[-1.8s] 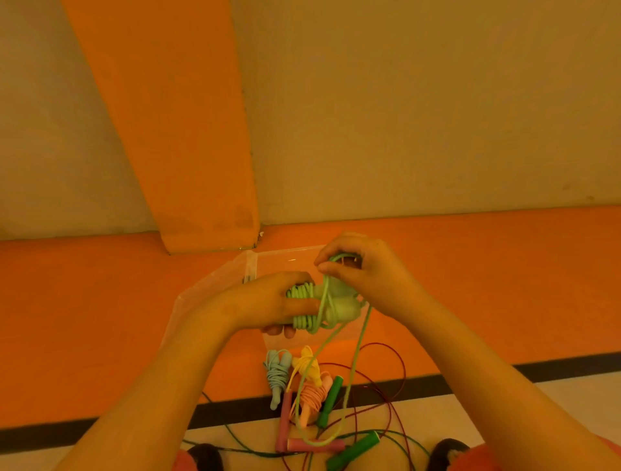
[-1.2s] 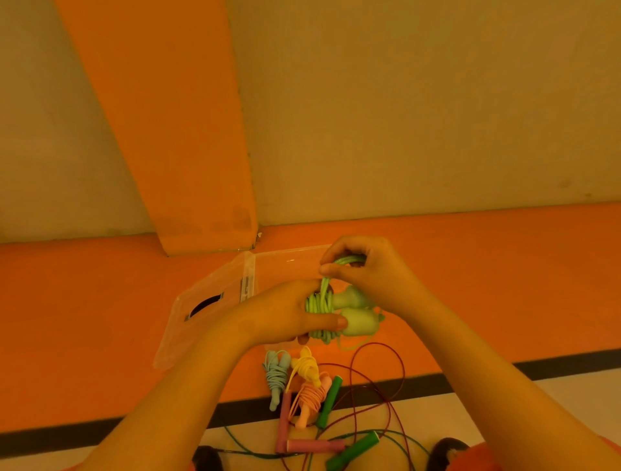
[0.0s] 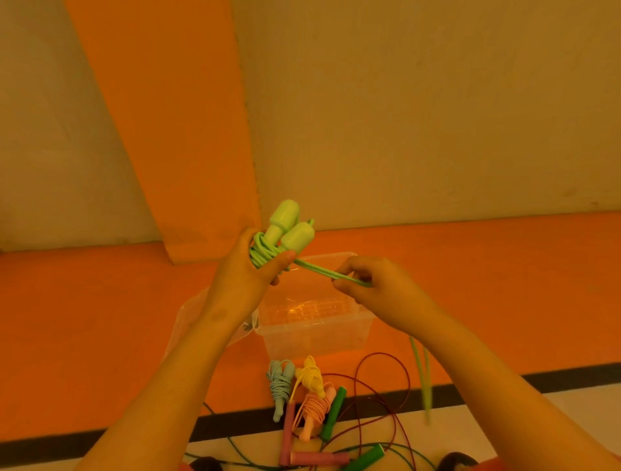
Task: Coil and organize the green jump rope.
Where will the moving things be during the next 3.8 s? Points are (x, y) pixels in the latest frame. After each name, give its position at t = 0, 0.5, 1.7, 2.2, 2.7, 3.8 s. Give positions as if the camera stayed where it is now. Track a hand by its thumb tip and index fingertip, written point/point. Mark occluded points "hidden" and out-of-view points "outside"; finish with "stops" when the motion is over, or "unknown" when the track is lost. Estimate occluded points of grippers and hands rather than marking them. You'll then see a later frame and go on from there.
light green jump rope: (279, 243) (317, 309) (320, 294) (300, 243) (302, 241) (315, 255)
left hand: (295, 252)/(277, 242) (341, 324)/(324, 305) (327, 298)/(330, 287) (305, 246)/(301, 223) (310, 242)/(305, 233) (319, 253)/(321, 262)
right hand: (331, 280)/(331, 280) (320, 300)/(314, 294) (359, 249)/(340, 246) (320, 266)/(317, 241) (311, 292)/(320, 245) (313, 299)/(314, 251)

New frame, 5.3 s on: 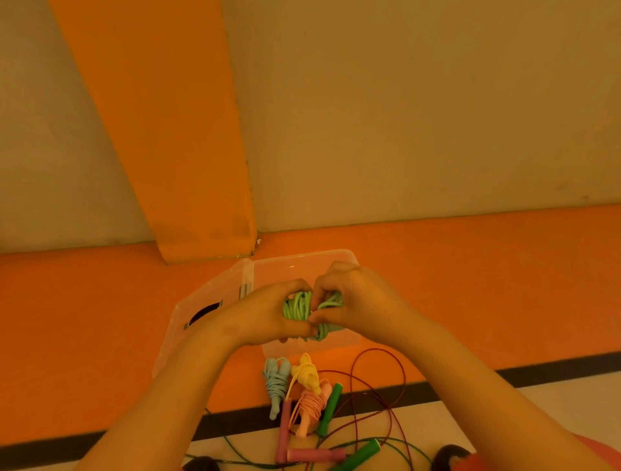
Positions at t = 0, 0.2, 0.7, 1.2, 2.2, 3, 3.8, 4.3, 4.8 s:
light green jump rope: (309, 311) (309, 315) (310, 325) (317, 318) (312, 300) (311, 313) (308, 284) (299, 310) (302, 299)
left hand: (316, 331)/(319, 302) (331, 343)/(322, 309) (327, 342)/(327, 313) (325, 342)/(337, 305) (326, 322)/(315, 280) (318, 350)/(322, 314) (332, 297)/(316, 268) (307, 271)/(313, 284) (307, 263)/(318, 267)
right hand: (305, 317)/(309, 306) (301, 323)/(306, 313) (307, 313)/(307, 299) (323, 270)/(316, 278) (309, 292)/(321, 285) (307, 332)/(302, 295) (299, 278)/(307, 245) (298, 296)/(313, 259) (307, 270)/(312, 233)

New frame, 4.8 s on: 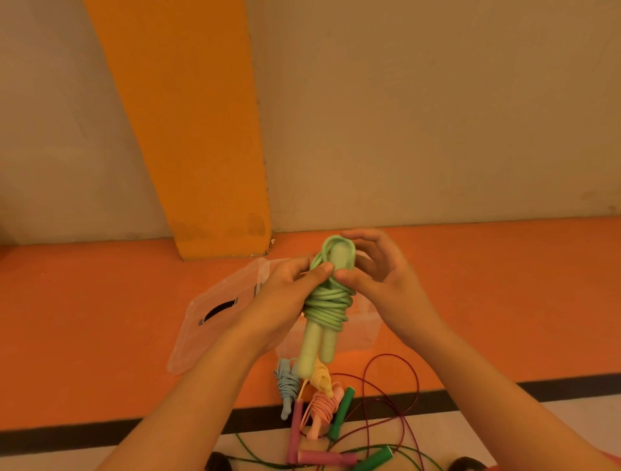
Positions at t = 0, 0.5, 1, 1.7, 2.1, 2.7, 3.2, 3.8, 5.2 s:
light green jump rope: (327, 301) (312, 303) (323, 302) (318, 302) (313, 305) (316, 298) (320, 291) (336, 295) (337, 283)
left hand: (332, 265)/(342, 269) (313, 258)/(314, 269) (324, 252)/(331, 268) (318, 255)/(325, 268) (319, 251)/(319, 254) (311, 252)/(312, 258) (303, 257)/(321, 254) (325, 263)/(325, 254) (325, 256)/(323, 270)
right hand: (334, 272)/(340, 235) (315, 286)/(315, 270) (326, 276)/(325, 274) (320, 281)/(317, 270) (311, 285)/(313, 274) (314, 274)/(316, 250) (331, 257)/(330, 248) (325, 263)/(325, 256) (326, 260)/(326, 257)

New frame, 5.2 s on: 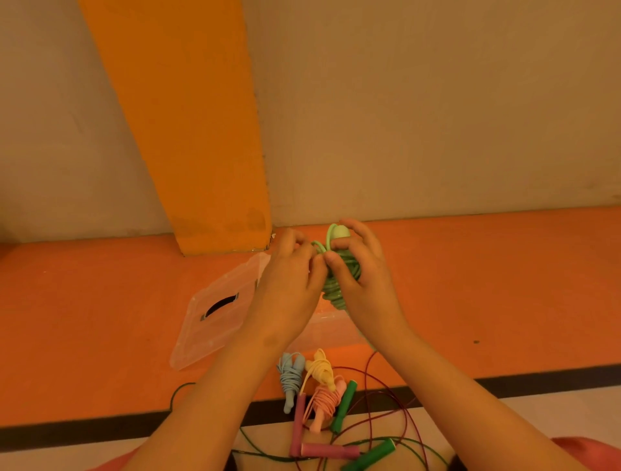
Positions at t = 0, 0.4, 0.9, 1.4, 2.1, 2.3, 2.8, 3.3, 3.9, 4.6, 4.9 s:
light green jump rope: (337, 277) (335, 277) (336, 275) (335, 268) (344, 262) (338, 258) (339, 276) (338, 278) (347, 279) (333, 272) (335, 269)
left hand: (324, 250)/(322, 264) (315, 250)/(330, 244) (329, 263)/(320, 262) (317, 247)/(320, 262) (329, 264)/(335, 278) (312, 258)/(306, 234) (319, 258)/(315, 237) (310, 251)/(313, 264) (333, 274)/(334, 261) (321, 255)/(313, 240) (333, 270)/(316, 231)
right hand: (325, 253)/(324, 250) (321, 264)/(334, 243) (311, 272)/(345, 249) (321, 259)/(329, 254) (322, 266)/(339, 250) (319, 264)/(333, 246) (342, 238)/(319, 253) (333, 250)/(320, 261) (339, 265)/(334, 259) (343, 233)/(310, 244) (348, 234)/(313, 241)

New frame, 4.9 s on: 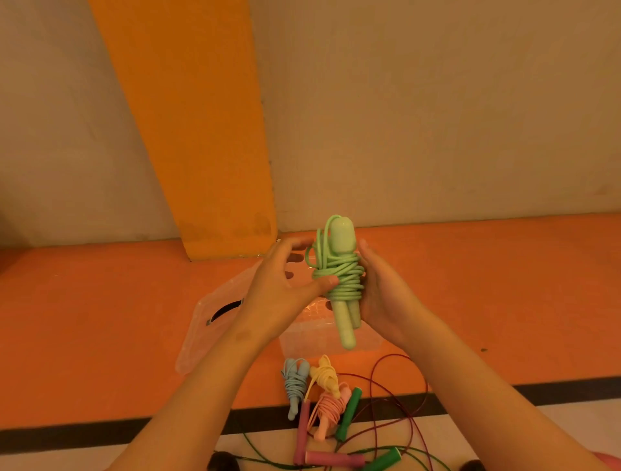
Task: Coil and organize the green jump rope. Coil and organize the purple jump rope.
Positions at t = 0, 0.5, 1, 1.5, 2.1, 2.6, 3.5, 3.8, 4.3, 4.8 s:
light green jump rope: (340, 276) (348, 282) (346, 281) (351, 281) (340, 278) (335, 289) (339, 369) (345, 368) (357, 378) (357, 378)
left hand: (338, 277)/(321, 238) (323, 263)/(326, 267) (326, 263)/(315, 282) (329, 269)/(318, 274) (340, 280)/(325, 250) (348, 298)/(335, 275) (337, 385)/(327, 365) (341, 383)/(335, 366) (317, 407)/(301, 394) (311, 440)/(304, 437)
right hand: (353, 241)/(318, 248) (344, 254)/(329, 262) (336, 257)/(331, 262) (342, 256)/(329, 261) (358, 253)/(343, 261) (342, 288)/(341, 276) (348, 375)/(347, 363) (355, 365)/(353, 358) (368, 395)/(372, 387) (341, 452)/(340, 444)

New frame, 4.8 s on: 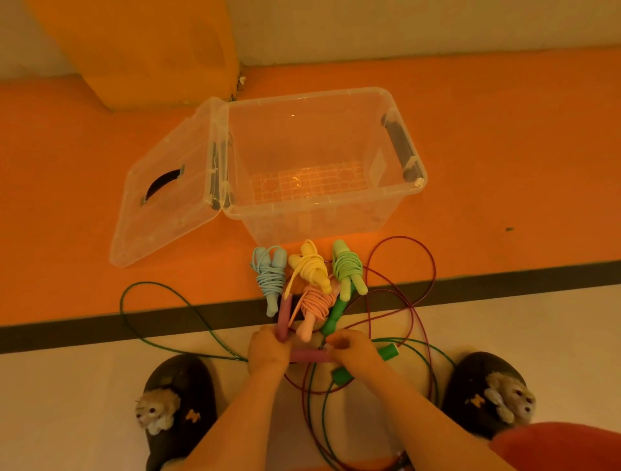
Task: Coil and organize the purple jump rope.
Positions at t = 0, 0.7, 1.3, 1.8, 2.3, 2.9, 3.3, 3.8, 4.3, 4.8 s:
purple jump rope with pink handles: (301, 350) (307, 339) (364, 260) hidden hidden hidden hidden hidden hidden hidden
left hand: (292, 339)/(283, 334) (301, 332)/(296, 331) (360, 236)/(351, 202) unknown
right hand: (328, 352)/(327, 341) (346, 357)/(339, 345) (360, 266)/(372, 245) unknown

